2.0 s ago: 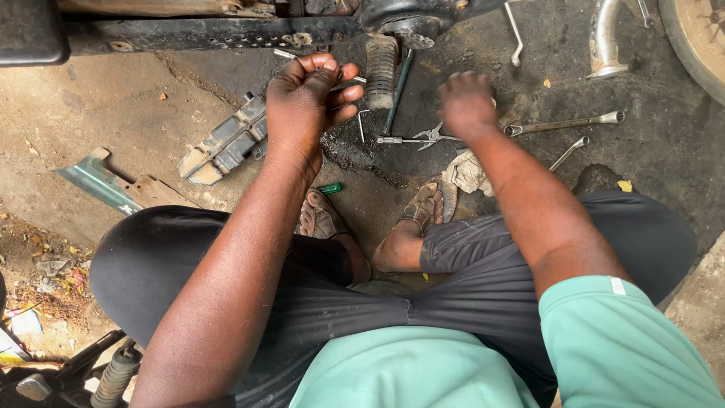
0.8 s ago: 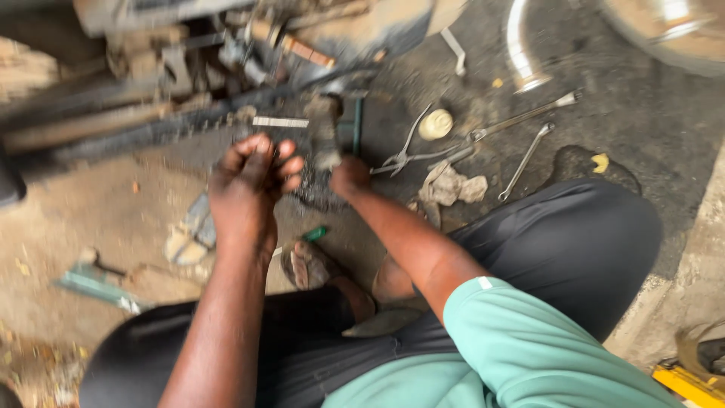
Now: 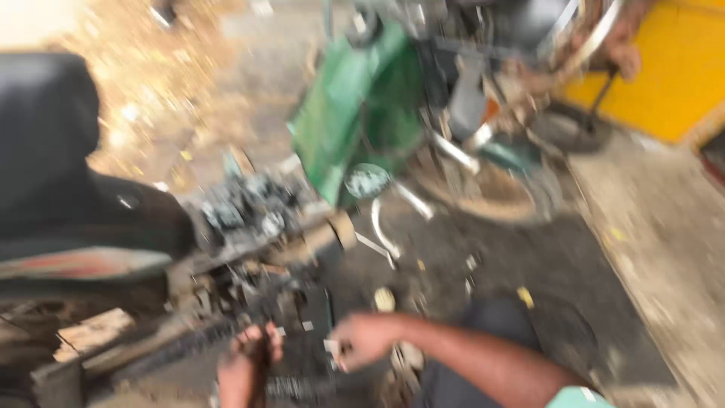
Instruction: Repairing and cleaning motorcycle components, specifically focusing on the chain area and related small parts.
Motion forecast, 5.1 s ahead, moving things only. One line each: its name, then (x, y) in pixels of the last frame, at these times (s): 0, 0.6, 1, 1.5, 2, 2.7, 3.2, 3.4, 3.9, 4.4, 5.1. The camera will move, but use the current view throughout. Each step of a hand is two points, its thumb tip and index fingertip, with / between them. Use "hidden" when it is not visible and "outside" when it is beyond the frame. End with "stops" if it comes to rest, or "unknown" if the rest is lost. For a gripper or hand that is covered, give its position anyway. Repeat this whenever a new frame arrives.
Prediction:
small metal Allen key: hidden (217, 381) (196, 369) (221, 361) (230, 359) (216, 356) (190, 365) (190, 363) (228, 355) (200, 365) (198, 368)
small black bolts: hidden (284, 355) (298, 351) (290, 351) (293, 352) (275, 346) (300, 351) (304, 351) (305, 356) (287, 347) (302, 360)
left hand: (257, 334)/(259, 333) (273, 353)/(279, 348) (287, 348)/(293, 344) (296, 350)/(297, 341) (299, 350)/(304, 347) (258, 348)/(270, 345) (287, 349)/(301, 348) (292, 348)/(305, 348) (304, 352)/(308, 355) (273, 346)/(289, 344) (284, 349)/(296, 344)
right hand: (349, 373)/(345, 368) (318, 357)/(310, 348) (311, 354)/(309, 349) (322, 350)/(317, 348) (324, 350)/(318, 349) (322, 345)/(316, 339) (313, 355)/(308, 346) (314, 352)/(305, 346) (323, 354)/(319, 355) (308, 371)/(303, 364) (310, 364)/(307, 355)

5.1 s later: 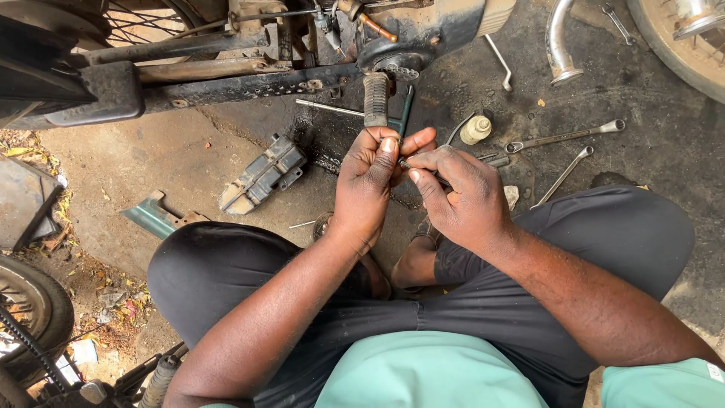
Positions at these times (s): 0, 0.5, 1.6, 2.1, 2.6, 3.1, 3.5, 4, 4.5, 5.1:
small metal Allen key: (417, 168) (413, 160) (410, 168) (420, 178) (419, 176) (419, 174) (433, 169) (436, 164) (447, 162) (464, 178)
small black bolts: (402, 162) (405, 156) hidden hidden hidden hidden (406, 164) (412, 172) (419, 182) (420, 177)
left hand: (388, 139)/(401, 140) (394, 145)/(401, 142) (395, 156)/(398, 156) (411, 163)/(401, 162) (416, 169)/(404, 166) (415, 155)/(402, 162) (399, 141)/(402, 169) (408, 150)/(410, 175) (415, 157)/(425, 184) (417, 157)/(415, 185)
right hand: (414, 173)/(415, 163) (418, 163)/(419, 156) (421, 169)/(414, 167) (433, 180)/(426, 178) (438, 173)/(434, 174) (425, 185)/(434, 177) (436, 177)/(444, 161) (441, 175)/(440, 154) (456, 171)/(443, 150) (442, 180)/(443, 168)

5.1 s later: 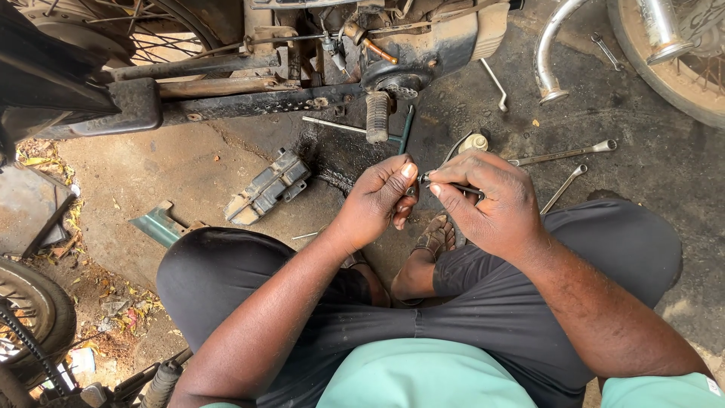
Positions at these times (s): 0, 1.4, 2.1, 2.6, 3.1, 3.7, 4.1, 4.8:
small metal Allen key: (455, 187) (437, 198) (438, 187) (432, 192) (436, 196) (437, 187) (450, 179) (457, 185)
small black bolts: (415, 186) (398, 173) (403, 176) hidden hidden hidden (413, 184) hidden
left hand: (411, 167)/(410, 194) (387, 147)/(390, 179) (392, 154)/(399, 182) (407, 157)/(401, 182) (409, 160)/(397, 177) (401, 150)/(402, 172) (414, 161)/(406, 191) (420, 171)/(403, 184)
right hand: (435, 188)/(435, 178) (418, 204)/(419, 190) (434, 193)/(428, 183) (422, 191)/(426, 185) (419, 192)/(424, 190) (422, 185)/(426, 183) (435, 177)/(444, 169) (435, 184)/(446, 175)

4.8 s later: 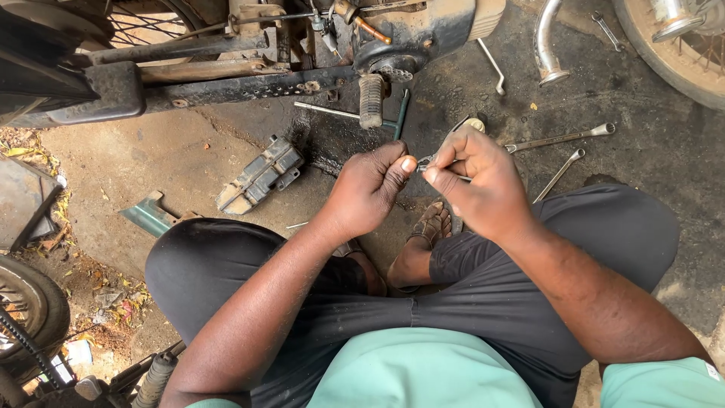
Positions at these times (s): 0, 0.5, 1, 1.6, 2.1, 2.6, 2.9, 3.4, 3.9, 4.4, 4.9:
small metal Allen key: (453, 175) (428, 165) (427, 165) (444, 176) (451, 184) (452, 169) (457, 182) (451, 161) (437, 165) (429, 187) (433, 190)
small black bolts: hidden hidden hidden hidden (414, 166) (391, 178) (403, 195) (404, 191) (400, 171) (402, 161) (407, 159)
left hand: (415, 160)/(397, 174) (419, 164)/(399, 173) (421, 169)/(403, 175) (419, 172)/(402, 183) (416, 170)/(406, 191) (382, 164)/(389, 186) (399, 182)/(405, 195) (401, 176)/(409, 187) (392, 156)/(402, 173) (397, 144)/(403, 162) (405, 153)/(407, 162)
right hand: (430, 174)/(442, 165) (434, 169)/(443, 145) (434, 173)/(442, 141) (429, 182)/(440, 152) (428, 177)/(437, 172) (457, 175)/(462, 165) (439, 185)/(440, 176) (445, 167)/(432, 152) (436, 170)/(432, 159) (419, 187)/(423, 175) (418, 185)/(425, 178)

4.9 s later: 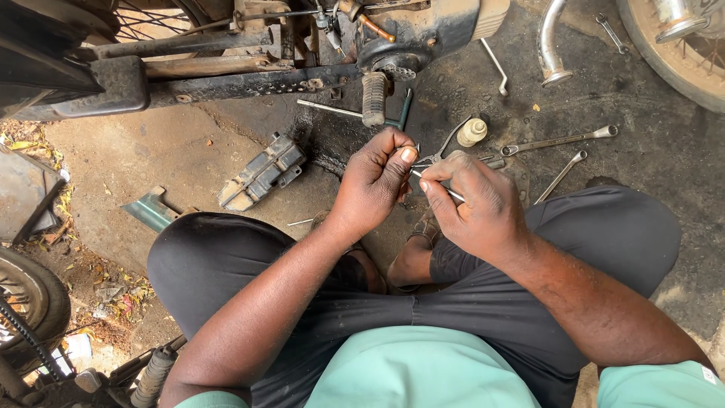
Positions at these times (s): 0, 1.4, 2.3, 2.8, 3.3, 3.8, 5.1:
small metal Allen key: (439, 187) (413, 173) hidden hidden hidden hidden hidden
small black bolts: (413, 156) (412, 157) (375, 139) (381, 129) (372, 132) (380, 152) (378, 134)
dirty off-white rag: (514, 190) (514, 190) (514, 190) (461, 196) (460, 207) (314, 238) hidden
left hand: (412, 150)/(414, 159) (409, 147)/(410, 160) (366, 121)/(376, 140) (373, 111)/(382, 132) (364, 108)/(373, 128) (378, 130)/(381, 143) (364, 130)/(376, 150)
right hand: (425, 182)/(432, 175) (417, 178)/(419, 179) (441, 160)/(437, 148) (467, 193)/(462, 184) (450, 182)/(455, 181) (405, 105)/(401, 97) (379, 166)/(387, 156)

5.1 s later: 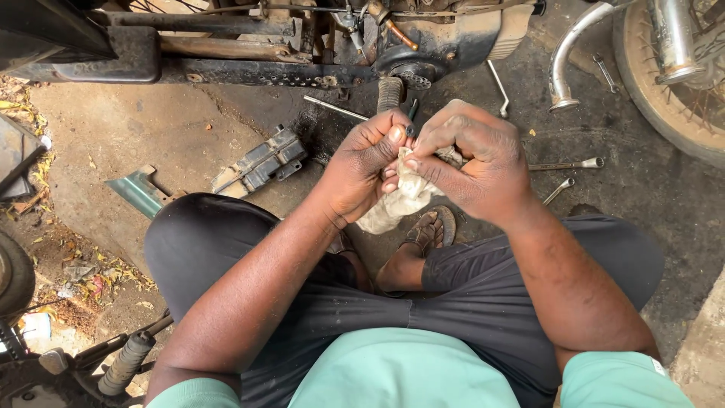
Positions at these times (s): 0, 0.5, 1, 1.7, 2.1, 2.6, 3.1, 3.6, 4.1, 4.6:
small black bolts: (410, 133) (405, 140) (402, 143) (416, 181) (370, 114) hidden hidden hidden hidden hidden
dirty off-white rag: hidden (389, 186) (418, 200) (428, 197) (434, 205) (371, 231) stops
left hand: (398, 127)/(406, 148) (396, 124)/(405, 142) (396, 125)/(406, 146) (422, 155)/(428, 173) (358, 95)/(372, 101) (246, 74)/(260, 67) (274, 85)/(287, 83) (243, 79)/(258, 78) (260, 89)/(270, 85) (266, 92)/(279, 101)
right hand: (410, 164)/(421, 155) (439, 141)/(457, 139) (437, 145)/(446, 137) (424, 143)/(423, 146) (414, 190)/(410, 187) (355, 221)/(354, 211) (311, 199)/(317, 175) (303, 195)/(306, 173) (303, 191)/(297, 168) (306, 207)/(306, 196)

